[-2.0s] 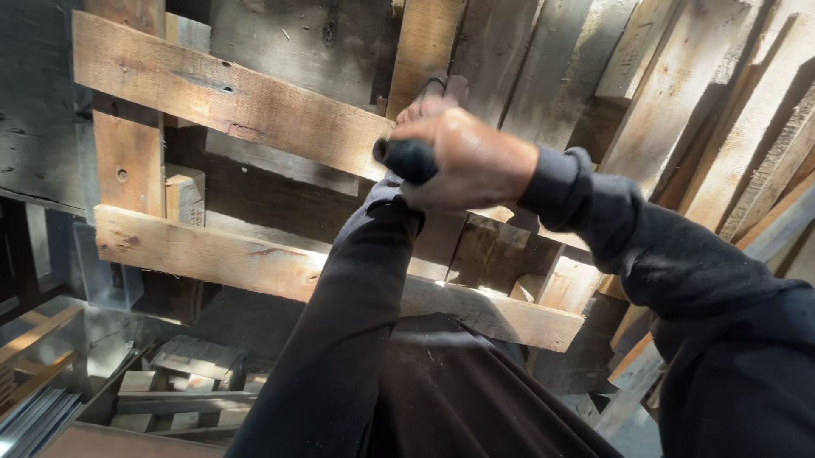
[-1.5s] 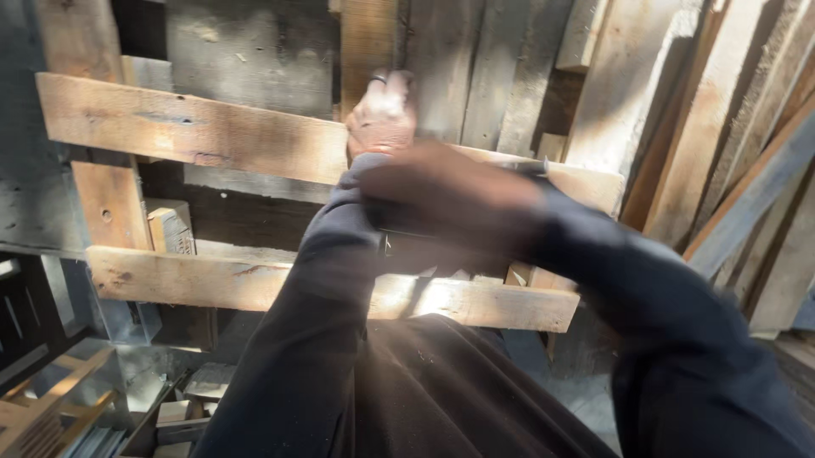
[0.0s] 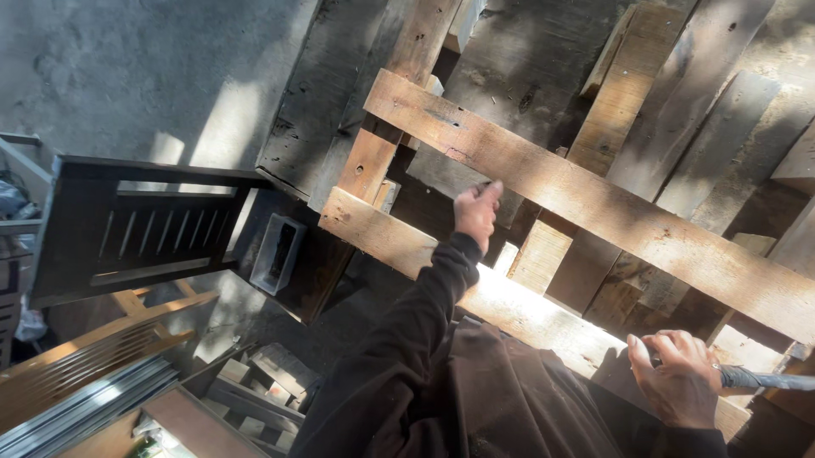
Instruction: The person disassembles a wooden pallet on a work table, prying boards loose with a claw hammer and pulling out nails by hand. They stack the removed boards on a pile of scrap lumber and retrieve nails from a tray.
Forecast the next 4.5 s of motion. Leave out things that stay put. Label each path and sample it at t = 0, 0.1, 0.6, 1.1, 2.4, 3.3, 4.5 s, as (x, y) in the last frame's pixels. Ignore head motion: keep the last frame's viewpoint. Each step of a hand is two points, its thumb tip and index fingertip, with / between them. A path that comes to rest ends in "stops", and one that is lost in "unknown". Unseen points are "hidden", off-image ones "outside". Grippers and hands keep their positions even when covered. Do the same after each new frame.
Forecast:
cracked wooden plank: (579, 200) (574, 197) (560, 186) (552, 180) (468, 181) (452, 219) (505, 131)
claw hammer with dark grip: (739, 378) (743, 380) (788, 400) (745, 423) (756, 416) stops
small bunch of nails: (481, 188) (474, 181) (470, 167) (458, 170) (422, 193) hidden (461, 136)
left hand: (502, 179)/(501, 185) (492, 168)/(488, 183) (494, 159)/(486, 170) (477, 160)/(470, 176) (432, 178)/(436, 205) (427, 199)/(456, 197) (473, 118)/(473, 134)
right hand: (629, 343)/(643, 343) (630, 342)/(643, 344) (694, 333)/(703, 345) (750, 357)/(769, 362) (672, 298)/(702, 284) (605, 340)/(612, 320) (645, 265)/(645, 268)

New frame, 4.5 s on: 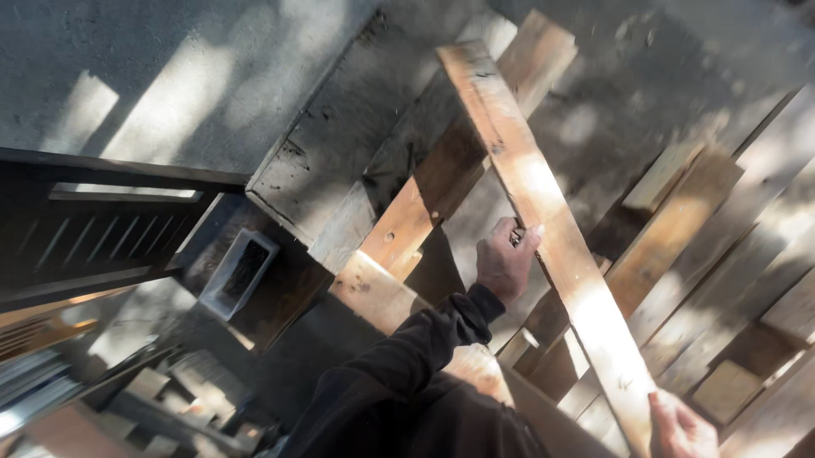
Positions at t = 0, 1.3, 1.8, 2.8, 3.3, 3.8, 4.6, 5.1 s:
cracked wooden plank: (560, 242) (603, 262) (675, 217) (684, 217) (704, 223) (719, 230) (696, 213) (683, 203)
small bunch of nails: (516, 237) (558, 269) (569, 247) (591, 204) (600, 203) (614, 206) hidden hidden
left hand: (536, 225)/(526, 235) (568, 243)/(559, 254) (614, 191)/(595, 202) (607, 179)/(587, 192) (618, 177)/(601, 184) (634, 178)/(617, 186) (557, 143)/(551, 149) (538, 30)/(510, 36)
right hand: (649, 383)/(644, 381) (769, 434)/(792, 443) outside outside outside outside unknown

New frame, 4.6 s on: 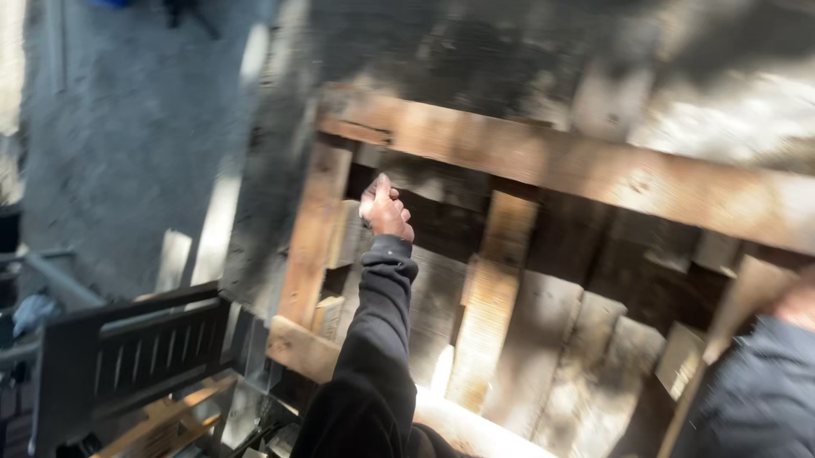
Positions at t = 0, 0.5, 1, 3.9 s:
left hand: (373, 163)/(379, 169) (321, 84)/(316, 95) (321, 92)/(315, 110) (462, 366)/(450, 354)

